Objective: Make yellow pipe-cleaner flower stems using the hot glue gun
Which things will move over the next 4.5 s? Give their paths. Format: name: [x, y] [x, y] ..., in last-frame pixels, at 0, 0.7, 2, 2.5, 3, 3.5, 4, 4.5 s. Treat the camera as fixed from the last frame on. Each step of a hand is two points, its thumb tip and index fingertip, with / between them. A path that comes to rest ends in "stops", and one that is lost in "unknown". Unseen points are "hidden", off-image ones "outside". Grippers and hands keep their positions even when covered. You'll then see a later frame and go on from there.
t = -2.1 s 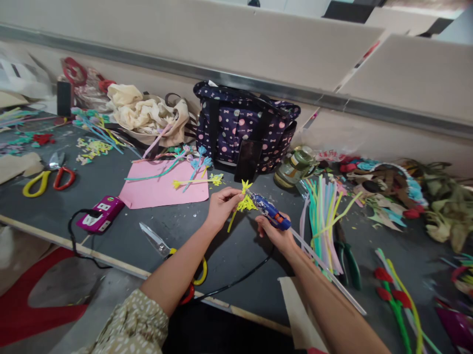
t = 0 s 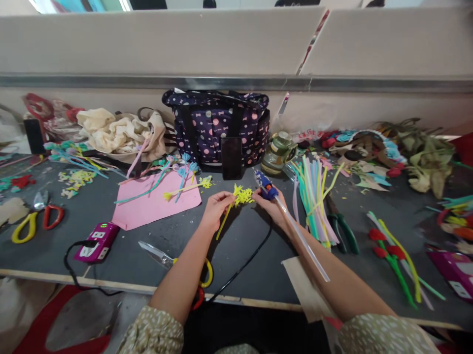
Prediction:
blue hot glue gun: [265, 185] [267, 187] [263, 190] [263, 191] [276, 184] [274, 185] [270, 187] [268, 188]
yellow pipe-cleaner flower stem: [225, 216] [231, 216] [243, 209] [244, 209] [229, 220] [233, 210] [233, 207] [230, 203]
left hand: [237, 197]/[235, 199] [247, 209]/[245, 210] [246, 211]/[246, 212] [246, 211]/[246, 212] [247, 207]/[245, 206] [242, 207]/[240, 205] [240, 204]/[237, 201] [230, 192]/[227, 192]
right hand: [254, 195]/[258, 195] [256, 199]/[258, 199] [256, 202]/[258, 199] [255, 203]/[258, 200] [263, 192]/[262, 194] [264, 191]/[262, 196] [260, 195]/[259, 197] [258, 195]/[256, 200]

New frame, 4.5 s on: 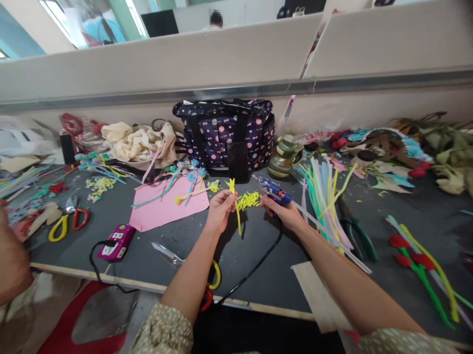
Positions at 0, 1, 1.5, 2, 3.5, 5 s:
blue hot glue gun: [274, 191] [261, 198] [259, 197] [257, 199] [254, 202] [263, 204]
right hand: [263, 199]/[263, 204] [247, 208]/[251, 207] [245, 210]/[250, 209] [244, 212]/[249, 210] [242, 215]/[249, 210] [254, 211]/[254, 219]

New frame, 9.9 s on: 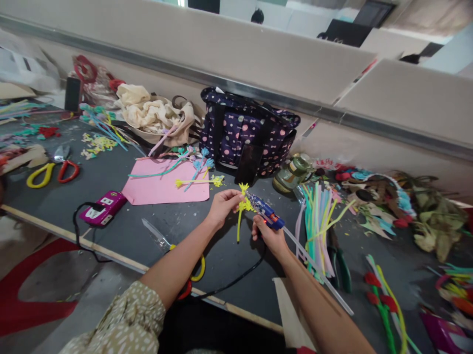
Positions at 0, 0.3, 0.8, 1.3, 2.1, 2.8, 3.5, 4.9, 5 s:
blue hot glue gun: [266, 211] [265, 211] [269, 208] [273, 200] [264, 201] [269, 201] [274, 201] [285, 200] [281, 201]
yellow pipe-cleaner flower stem: [240, 211] [238, 209] [235, 203] [233, 211] [234, 212] [236, 214] [238, 223] [233, 228] [232, 229]
left hand: [244, 196]/[243, 198] [244, 196]/[243, 197] [239, 191]/[237, 191] [237, 192]/[235, 194] [239, 194]/[238, 195] [242, 196]/[241, 197] [251, 206]/[249, 206] [252, 215]/[248, 216] [253, 218]/[250, 219]
right hand: [253, 215]/[254, 226] [253, 215]/[253, 226] [256, 211]/[257, 221] [265, 208]/[266, 206] [260, 210]/[262, 208] unknown

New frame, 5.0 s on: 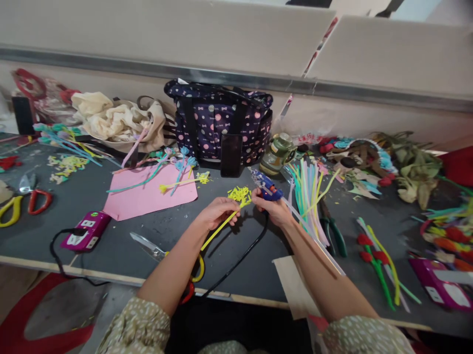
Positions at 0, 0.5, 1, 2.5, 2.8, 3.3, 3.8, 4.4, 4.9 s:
blue hot glue gun: [266, 186] [263, 189] hidden [270, 187] [264, 192] [255, 200] stops
yellow pipe-cleaner flower stem: [223, 224] [224, 225] [224, 226] [224, 213] [224, 203] [224, 207] stops
left hand: [242, 209]/[239, 210] [242, 211]/[240, 213] [243, 212]/[241, 214] [239, 199]/[235, 200] [231, 192]/[228, 192] stops

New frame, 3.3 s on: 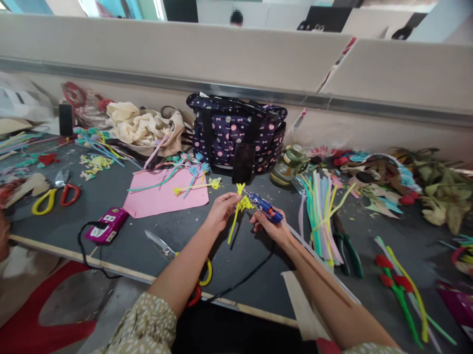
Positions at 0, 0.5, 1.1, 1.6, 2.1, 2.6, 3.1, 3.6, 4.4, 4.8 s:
blue hot glue gun: [266, 208] [268, 208] [268, 209] [267, 210] [266, 210] [268, 204] [270, 197] [266, 197] [273, 197] [274, 197]
left hand: [242, 197]/[240, 198] [243, 198]/[241, 199] [243, 198]/[242, 200] [243, 199]/[242, 199] [243, 198]/[241, 199] [241, 196]/[239, 197] [237, 194]/[234, 196] [239, 195]/[237, 197] [250, 203]/[248, 204] [250, 205]/[249, 206]
right hand: [255, 213]/[254, 214] [252, 213]/[258, 219] [251, 215]/[259, 221] [250, 216]/[259, 221] [250, 215]/[258, 220] [254, 210]/[259, 214] [264, 205]/[266, 203] [259, 205]/[263, 203] stops

